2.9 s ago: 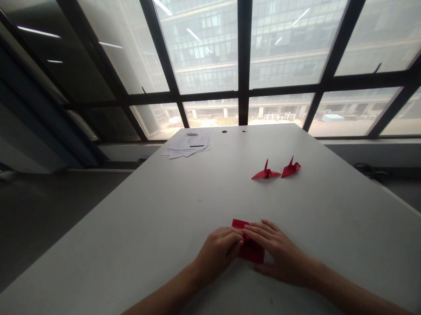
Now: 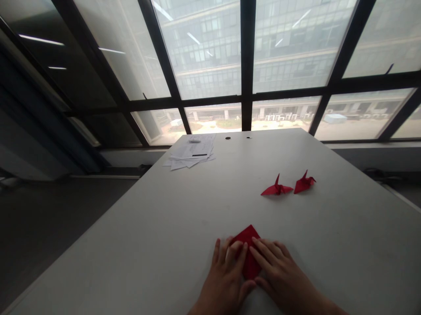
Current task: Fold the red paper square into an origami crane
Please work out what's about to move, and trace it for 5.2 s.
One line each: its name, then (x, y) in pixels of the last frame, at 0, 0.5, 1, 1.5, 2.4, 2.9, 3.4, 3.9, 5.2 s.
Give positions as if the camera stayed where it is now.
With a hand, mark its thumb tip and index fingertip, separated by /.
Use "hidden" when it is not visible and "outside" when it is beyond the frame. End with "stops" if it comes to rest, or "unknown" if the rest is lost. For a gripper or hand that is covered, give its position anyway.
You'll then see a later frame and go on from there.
red origami paper square: (249, 251) (247, 252) (249, 253) (248, 256) (249, 248) (250, 249) (250, 244) (251, 245) (254, 266)
left hand: (254, 285)/(249, 245) (244, 274)/(250, 246) (232, 269)/(250, 255) (251, 281)/(248, 259) (244, 266)/(250, 266) (242, 268)/(255, 259) (250, 286)/(245, 246) (256, 297)/(254, 259) (248, 275)/(254, 257)
right hand: (259, 274)/(248, 249) (259, 268)/(249, 263) (261, 273)/(251, 269) (262, 268)/(254, 262) (259, 257)/(261, 265) (261, 251)/(254, 243) (262, 251)/(259, 256) (261, 265)/(259, 270) (262, 271)/(259, 278)

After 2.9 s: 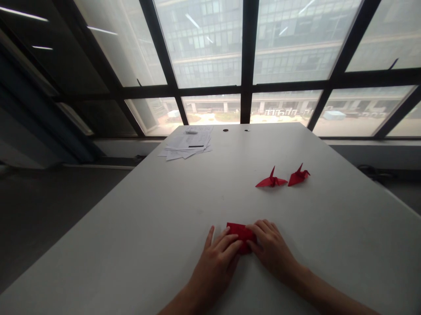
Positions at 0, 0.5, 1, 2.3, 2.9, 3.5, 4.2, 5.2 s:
red origami paper square: (241, 237) (242, 233) (242, 233) (244, 252) (243, 255) (241, 252) (242, 253) (238, 243)
left hand: (233, 254)/(245, 246) (240, 270)/(237, 234) (245, 280)/(245, 246) (238, 261)/(245, 244) (241, 267)/(244, 237) (236, 259)/(235, 229) (240, 268)/(239, 235) (245, 282)/(242, 238)
right hand: (252, 239)/(246, 231) (253, 239)/(250, 244) (251, 252)/(249, 256) (251, 257)/(248, 263) (253, 264)/(250, 272) (249, 265)/(246, 269) (250, 265)/(247, 271) (247, 267)/(236, 247)

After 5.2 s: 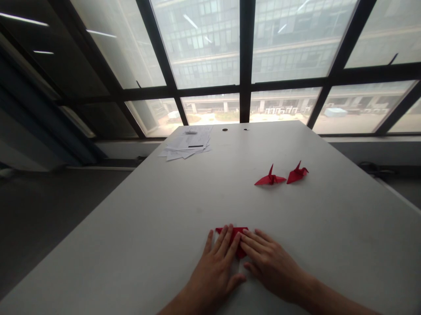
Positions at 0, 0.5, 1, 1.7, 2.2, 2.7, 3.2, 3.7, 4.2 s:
red origami paper square: (237, 240) (238, 240) (241, 245) (243, 243) (243, 242) (244, 242) (247, 241) (247, 245) (242, 245)
left hand: (244, 278)/(241, 236) (243, 273)/(240, 234) (235, 253)/(237, 232) (226, 242)/(230, 242) (229, 243)/(229, 228) (232, 247)/(233, 228) (231, 246)/(233, 229) (229, 249)/(231, 240) (225, 241)/(226, 241)
right hand: (246, 263)/(235, 244) (248, 261)/(235, 243) (253, 241)/(245, 238) (256, 234)/(250, 228) (255, 236)/(248, 221) (257, 232)/(250, 222) (257, 229)/(253, 230) (257, 233)/(254, 238) (253, 246)/(246, 241)

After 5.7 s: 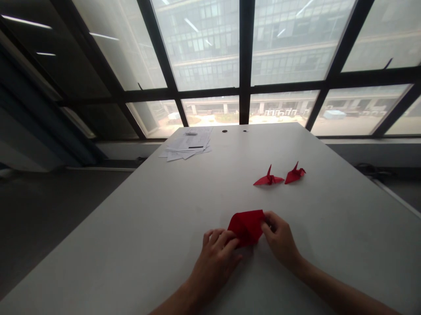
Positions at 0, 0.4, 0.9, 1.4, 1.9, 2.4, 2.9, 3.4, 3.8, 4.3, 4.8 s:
red origami paper square: (246, 228) (245, 229) (246, 234) (241, 248) (243, 251) (243, 253) (248, 242) (251, 243) (251, 242) (251, 241) (245, 251)
left hand: (238, 256)/(242, 243) (232, 248)/(240, 243) (230, 241)/(232, 226) (231, 241)/(235, 229) (235, 243)/(237, 241) (233, 241)/(234, 230) (241, 257)/(244, 230) (235, 254)/(251, 239) (238, 255)/(247, 235) (238, 255)/(248, 236) (234, 238)/(239, 231)
right hand: (261, 222)/(258, 223) (261, 221)/(258, 224) (260, 219)/(258, 226) (252, 229)/(256, 237) (252, 230)/(253, 237) (254, 230)/(261, 240) (261, 224)/(256, 213) (263, 224)/(261, 226) (265, 222)/(262, 219) (266, 221)/(265, 216) (261, 223)/(257, 215)

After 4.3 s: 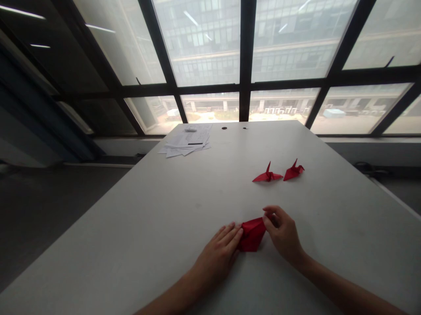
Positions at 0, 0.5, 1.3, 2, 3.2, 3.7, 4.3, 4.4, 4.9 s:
red origami paper square: (249, 235) (243, 245) (248, 257) (244, 252) (247, 263) (247, 268) (245, 251) (245, 251) (243, 245)
left hand: (236, 249)/(246, 230) (232, 232)/(238, 225) (239, 243)/(239, 245) (236, 241)/(240, 239) (241, 247)/(242, 251) (241, 250)/(244, 252) (239, 245)/(241, 237) (243, 255)/(243, 237) (231, 237)/(238, 226)
right hand: (264, 216)/(263, 212) (259, 218)/(255, 210) (258, 224)/(253, 215) (249, 235)/(248, 240) (252, 247)/(248, 250) (251, 249)/(248, 254) (259, 241)/(249, 234) (256, 241)/(247, 233) (253, 252)/(244, 219)

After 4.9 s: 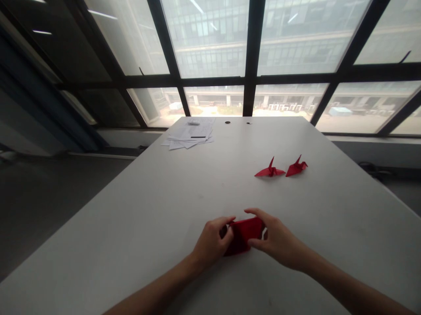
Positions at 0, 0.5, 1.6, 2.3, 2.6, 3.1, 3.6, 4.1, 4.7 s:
red origami paper square: (243, 236) (240, 241) (242, 250) (242, 243) (242, 239) (243, 244) (243, 244) (244, 242) (239, 232)
left hand: (232, 228)/(239, 218) (230, 233)/(239, 229) (229, 238)/(234, 236) (224, 229)/(233, 233) (228, 231)/(233, 233) (225, 235)/(234, 236) (227, 236)/(235, 240) (233, 242)/(236, 240) (235, 235)/(235, 241)
right hand: (253, 243)/(245, 211) (249, 234)/(243, 209) unknown

